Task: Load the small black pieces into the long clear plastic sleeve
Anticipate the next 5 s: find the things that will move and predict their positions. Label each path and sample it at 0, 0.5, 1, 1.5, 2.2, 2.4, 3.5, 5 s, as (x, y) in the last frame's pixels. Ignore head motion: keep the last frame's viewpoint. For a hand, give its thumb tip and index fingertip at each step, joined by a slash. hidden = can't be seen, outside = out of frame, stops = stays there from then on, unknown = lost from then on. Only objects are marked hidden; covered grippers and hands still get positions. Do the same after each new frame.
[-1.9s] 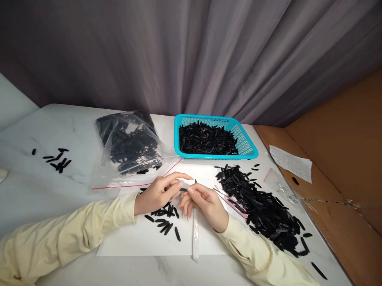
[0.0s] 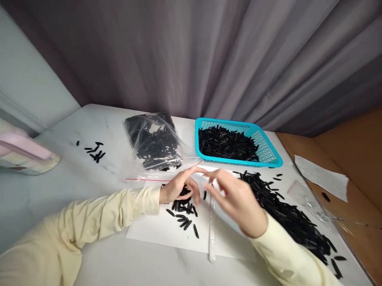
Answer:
left hand: (196, 166)/(211, 173) (205, 178)/(212, 180) (208, 194)/(215, 191) (208, 194)/(218, 187) (210, 198)/(220, 190) (207, 194)/(219, 187) (208, 195)/(218, 188) (200, 175)/(212, 177)
right hand: (205, 182)/(203, 178) (203, 194)/(196, 201) (216, 191)/(213, 202) (215, 197)/(215, 199) (219, 191)/(220, 197) (222, 190)/(220, 196) (221, 190)/(217, 197) (195, 189)/(192, 196)

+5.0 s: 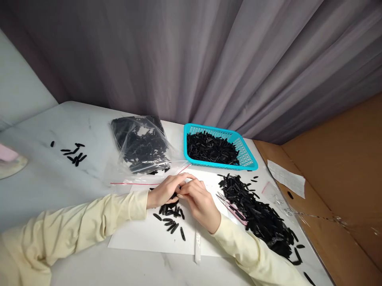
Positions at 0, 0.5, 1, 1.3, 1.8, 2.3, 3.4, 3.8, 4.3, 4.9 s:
small black piece: hidden hidden (195, 190) (194, 193) (194, 193) (193, 192) (195, 190) (217, 158) hidden hidden
left hand: (187, 177)/(199, 180) (189, 175)/(199, 180) (192, 186)/(199, 184) (193, 189)/(201, 185) (196, 187)/(201, 184) (196, 187)/(201, 184) (194, 187)/(199, 179) (189, 176)/(198, 179) (185, 171)/(198, 179) (196, 192)/(200, 187)
right hand: (183, 191)/(180, 198) (186, 197)/(176, 195) (199, 191)/(198, 196) (199, 190)/(197, 199) (199, 190)/(196, 200) (199, 191)/(196, 198) (198, 193)/(195, 193) (220, 163)/(216, 160) (174, 196)/(171, 198) (201, 189)/(200, 194)

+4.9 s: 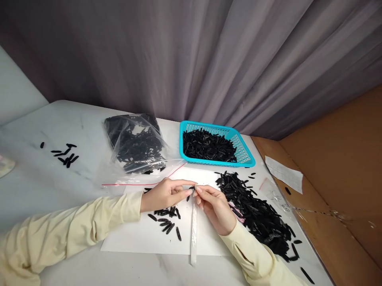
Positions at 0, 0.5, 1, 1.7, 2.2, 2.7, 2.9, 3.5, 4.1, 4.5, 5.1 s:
small black piece: (192, 188) (194, 189) (194, 188) (193, 190) (214, 159) hidden hidden hidden hidden hidden hidden
small black piece: hidden hidden hidden hidden hidden hidden hidden (192, 187) (191, 187) (191, 191) (196, 194)
left hand: (191, 191)/(197, 186) (189, 190)/(196, 189) (189, 189)/(195, 189) (189, 192)/(195, 184) (182, 169)/(194, 175) (175, 161)/(192, 171) (176, 162)/(191, 171) (192, 190)/(199, 186) (191, 190)/(194, 195) (191, 189)/(189, 203) (191, 193)/(199, 190)
right hand: (197, 188)/(196, 193) (199, 187)/(198, 197) (199, 188)/(197, 195) (199, 191)/(196, 189) (214, 165)/(213, 160) (167, 187)/(163, 187) (171, 186)/(164, 188) (195, 190)/(195, 185) (197, 188)/(197, 187) (192, 196)/(192, 183) (194, 195)/(198, 196)

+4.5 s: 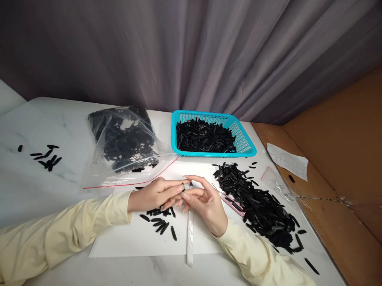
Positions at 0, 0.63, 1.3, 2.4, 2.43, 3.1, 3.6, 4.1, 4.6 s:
small black piece: hidden hidden hidden hidden hidden hidden (179, 189) (187, 190) (187, 190)
left hand: (183, 187)/(182, 201) (183, 191)/(194, 186) (184, 192)/(194, 190) (170, 162)/(187, 177) (170, 162)/(187, 177) (173, 165)/(188, 182) (180, 181)/(181, 201) (181, 192)/(193, 181) (180, 193)/(193, 183)
right hand: (184, 195)/(184, 179) (187, 192)/(192, 193) (185, 198)/(186, 195) (150, 201)/(152, 197) (149, 201)/(152, 197) (155, 203)/(156, 202) (182, 190)/(178, 191) (193, 191)/(193, 185) (194, 191)/(194, 185)

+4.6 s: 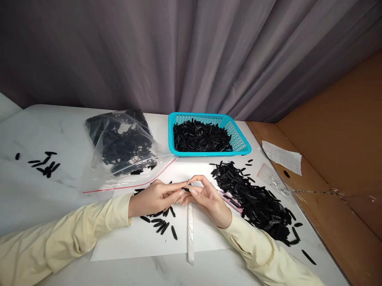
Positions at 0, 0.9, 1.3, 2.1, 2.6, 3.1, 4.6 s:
small black piece: (186, 189) (209, 153) hidden hidden hidden hidden hidden
handful of small black pieces: (160, 219) (160, 219) (160, 219) (158, 210) (170, 205) hidden (160, 200)
left hand: (179, 192)/(191, 182) (171, 165)/(187, 180) (165, 202)/(181, 194) (158, 239)/(162, 183) (181, 222)/(185, 190) (184, 205)/(178, 205) (173, 214)/(165, 179)
right hand: (191, 190)/(192, 184) (209, 156)/(216, 150) (195, 184)/(189, 176) (171, 227)/(170, 195) (200, 204)/(189, 197) (202, 208)/(192, 205) (206, 202)/(197, 197)

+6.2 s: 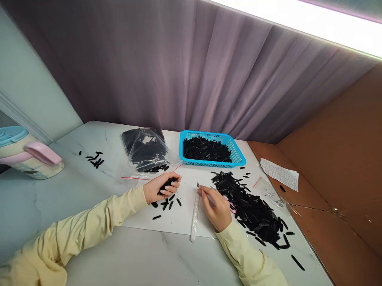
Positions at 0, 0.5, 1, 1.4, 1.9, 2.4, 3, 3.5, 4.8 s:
small black piece: hidden hidden (186, 178) (191, 183) (193, 181) (193, 181) (195, 181) (192, 183) (192, 183)
handful of small black pieces: (168, 186) (177, 188) (178, 182) (178, 177) (177, 184) (177, 184) (178, 192) (178, 186) (177, 186)
left hand: (180, 177)/(176, 180) (188, 183)/(181, 185) unknown
right hand: (205, 194)/(197, 189) (176, 200)/(171, 195) (185, 180)/(187, 181) (194, 183)/(193, 183) (195, 181)/(197, 180) (196, 182)/(197, 180) (193, 182)/(194, 183) (192, 186)/(189, 182) (195, 183)/(196, 180)

